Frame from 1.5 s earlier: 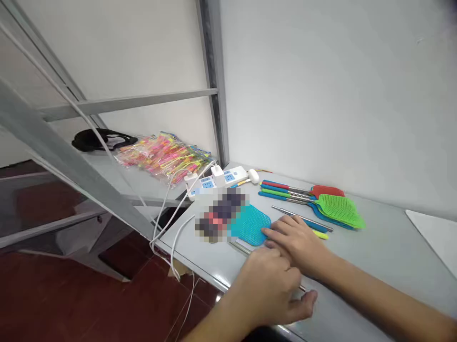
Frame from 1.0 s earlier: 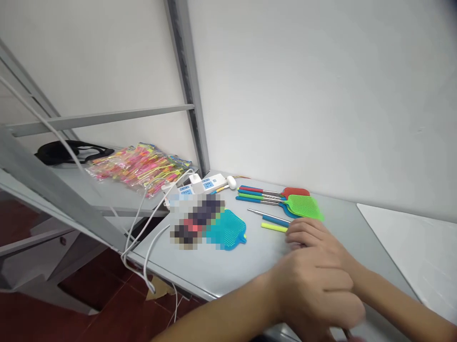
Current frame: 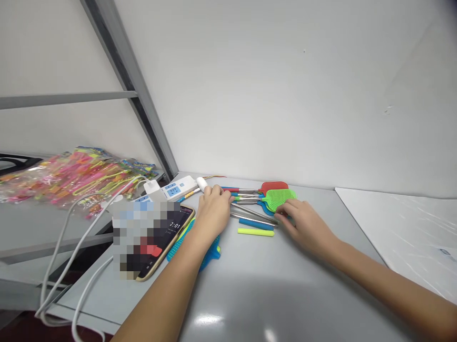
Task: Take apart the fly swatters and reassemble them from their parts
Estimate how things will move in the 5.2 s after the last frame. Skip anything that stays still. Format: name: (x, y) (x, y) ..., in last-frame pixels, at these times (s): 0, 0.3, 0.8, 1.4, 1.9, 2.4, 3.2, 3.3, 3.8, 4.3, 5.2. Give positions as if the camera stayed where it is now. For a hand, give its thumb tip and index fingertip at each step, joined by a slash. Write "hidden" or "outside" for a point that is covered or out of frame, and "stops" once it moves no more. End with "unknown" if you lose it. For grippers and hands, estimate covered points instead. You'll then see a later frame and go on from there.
green swatter head: (279, 199) (279, 199) (279, 199) (279, 199) (279, 199) (279, 199) (289, 192) (288, 192) (361, 204) outside outside
green handle grip: (224, 199) (224, 199) (224, 199) (224, 199) (224, 199) (224, 199) (224, 199) (224, 199) (270, 206) (327, 313) (271, 255)
metal telescopic rod: (252, 213) (252, 216) (259, 219) (254, 217) (253, 217) (246, 216) stops
metal telescopic rod: (248, 199) (248, 199) (248, 199) (248, 199) (248, 199) (248, 199) (247, 199) (247, 199) (304, 211) (321, 230) (359, 274)
left hand: (232, 197)/(229, 202) (235, 203)/(231, 207) (266, 239)/(263, 220) (272, 237)/(270, 222) (272, 238)/(271, 219) (270, 236)/(270, 219) (271, 236)/(269, 218) (272, 237)/(269, 217) (273, 217)/(264, 205) (342, 335)/(309, 322) (267, 267)/(272, 272)
right hand: (278, 213)/(278, 218) (272, 225)/(271, 223) (274, 227)/(272, 223) (285, 218)/(277, 214) (285, 220)/(275, 214) (283, 220)/(274, 216) (257, 198)/(258, 200) (254, 197)/(257, 200) (316, 212)/(312, 214) (339, 322)/(364, 341) (388, 277)/(391, 280)

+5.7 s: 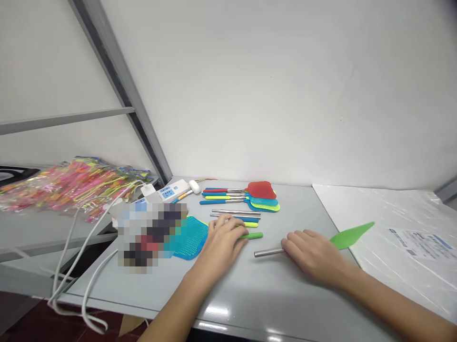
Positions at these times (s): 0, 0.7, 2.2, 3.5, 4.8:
green swatter head: (352, 236) (349, 239) (282, 255) (180, 256) (185, 236)
green handle grip: (250, 236) (248, 232) (238, 234) stops
metal telescopic rod: (275, 252) (270, 259) (204, 284) (203, 300) (283, 219)
left hand: (246, 238)/(251, 236) (242, 234)/(245, 224) (246, 270)/(248, 273) (240, 319)/(227, 321) (289, 222)/(288, 222)
right hand: (292, 248)/(289, 252) (280, 259)/(279, 255) (296, 258)/(276, 239) (207, 249)/(191, 263) (261, 219)/(248, 217)

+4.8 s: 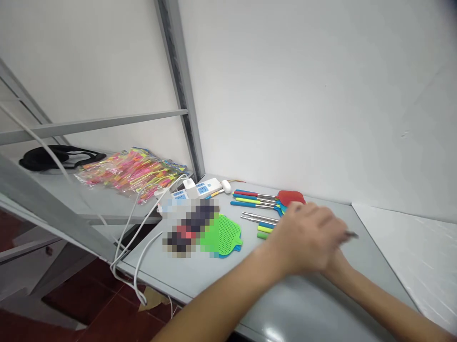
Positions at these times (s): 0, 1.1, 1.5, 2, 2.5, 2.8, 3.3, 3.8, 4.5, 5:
green swatter head: (221, 235) (221, 235) (221, 235) (221, 235) (221, 235) (221, 235) (230, 239) (240, 245) (239, 234) (234, 230)
blue swatter head: (230, 251) (230, 251) (230, 251) (230, 251) (230, 251) (238, 253) (251, 258) (249, 263) (246, 246) (226, 246)
metal telescopic rod: (332, 234) (270, 218) (279, 227) (294, 233) (295, 230) (284, 229) (284, 229) (284, 229) (293, 230) (297, 230)
left hand: (345, 239)/(340, 238) (268, 219)/(269, 217) (277, 225)/(274, 230) (302, 242)/(303, 227) (305, 252)/(301, 226) (272, 225)/(271, 215) (263, 262)/(261, 230) (243, 244)/(246, 229) (257, 252)/(254, 224) (297, 237)/(283, 214)
right hand: (301, 228)/(286, 224) (268, 240)/(268, 218) (282, 245)/(278, 227) (303, 254)/(295, 226) (306, 256)/(300, 225) (308, 257)/(300, 228) (307, 260)/(299, 235) (308, 260)/(299, 236) (320, 241)/(312, 227) (335, 225)/(322, 222)

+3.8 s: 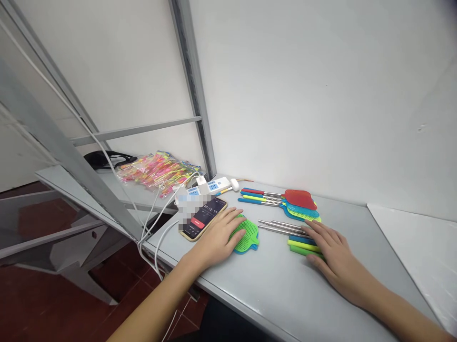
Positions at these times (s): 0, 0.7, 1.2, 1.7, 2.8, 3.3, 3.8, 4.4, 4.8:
green swatter head: (243, 234) (242, 224) (238, 221) (249, 213) (245, 210) (248, 221) (246, 224) (243, 217) (243, 217)
red swatter head: (300, 199) (300, 199) (300, 199) (300, 199) (300, 199) (300, 199) (300, 199) (311, 193) (320, 187)
blue swatter head: (248, 248) (248, 234) (230, 233) (234, 223) (226, 222) (232, 235) (242, 236) (234, 231) (229, 228)
metal telescopic rod: (287, 224) (297, 225) (300, 226) (301, 224) (296, 223) (292, 219) stops
metal telescopic rod: (273, 195) (273, 195) (273, 195) (273, 195) (273, 195) (273, 195) (273, 195) (271, 194) (278, 187)
left hand: (244, 231)/(249, 220) (258, 240)/(256, 216) (298, 230)/(287, 209) (305, 229)/(294, 208) (287, 218)/(284, 206) (249, 208)/(259, 210) (256, 248)/(258, 218) (257, 233)/(251, 224) (254, 227)/(251, 215)
right hand: (308, 253)/(301, 230) (320, 234)/(314, 222) (338, 220)/(326, 218) (338, 220)/(326, 214) unknown

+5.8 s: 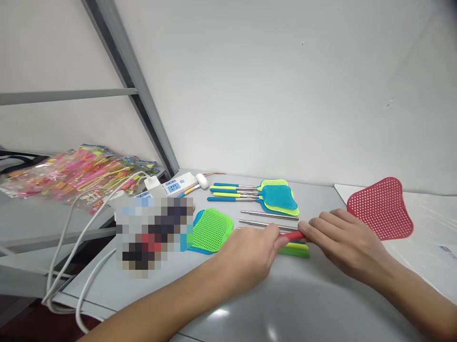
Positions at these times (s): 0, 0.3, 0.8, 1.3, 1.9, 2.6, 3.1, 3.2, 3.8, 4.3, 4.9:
red swatter head: (381, 209) (382, 205) outside outside (414, 217) (401, 219) (400, 216) (384, 213) (371, 240) (378, 225) (387, 227)
red handle grip: (287, 237) (290, 247) (259, 246) (315, 272) (299, 254) (303, 259) stops
metal telescopic rod: (333, 213) (359, 216) (417, 221) (338, 215) (321, 225) (309, 231) (320, 240) (311, 233) (267, 242) (268, 235) (265, 233)
left hand: (285, 240)/(271, 250) (288, 241)/(269, 268) (270, 237)/(253, 262) (313, 275)/(311, 275) (289, 256)/(287, 259) (293, 245)/(283, 232) (289, 245)/(288, 250) (285, 240)/(282, 245) (296, 247)/(298, 247) (282, 239)/(283, 242) (291, 239)/(305, 243)
right hand: (313, 234)/(300, 230) (311, 240)/(303, 235) (442, 232)/(429, 231) (360, 215)/(354, 213) (342, 226)/(334, 223) (329, 232)/(324, 228) (338, 227)/(341, 213) (342, 221)/(347, 205) (313, 244)/(322, 251) (321, 232)/(336, 241) (323, 236)/(336, 244)

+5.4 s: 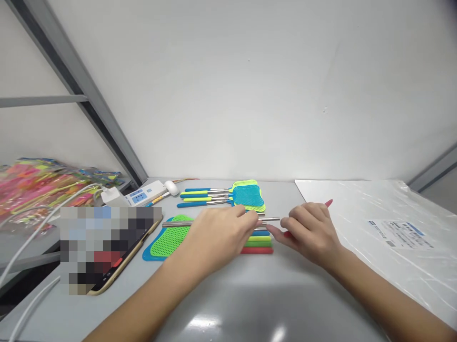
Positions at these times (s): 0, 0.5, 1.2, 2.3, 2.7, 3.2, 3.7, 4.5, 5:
red swatter head: (322, 209) (343, 208) (331, 211) (315, 218) (316, 214) (313, 220) stops
metal telescopic rod: (221, 221) (255, 215) (250, 218) (227, 206) (241, 210) (242, 216) (246, 215) (248, 216) (249, 221)
left hand: (246, 221)/(239, 226) (234, 216)/(227, 218) (237, 218)/(230, 223) (234, 202)/(234, 203) (238, 208)/(234, 207) (230, 218)/(229, 220) (243, 224)/(244, 215) (246, 227)/(245, 221) (245, 229)/(245, 226)
right hand: (280, 220)/(293, 224) (291, 219)/(294, 221) (286, 225)/(287, 226) (279, 228)/(278, 224) (275, 222)/(273, 219) (274, 218)/(273, 219) (279, 220)/(277, 223) (275, 223)/(270, 220) (276, 227)/(271, 224)

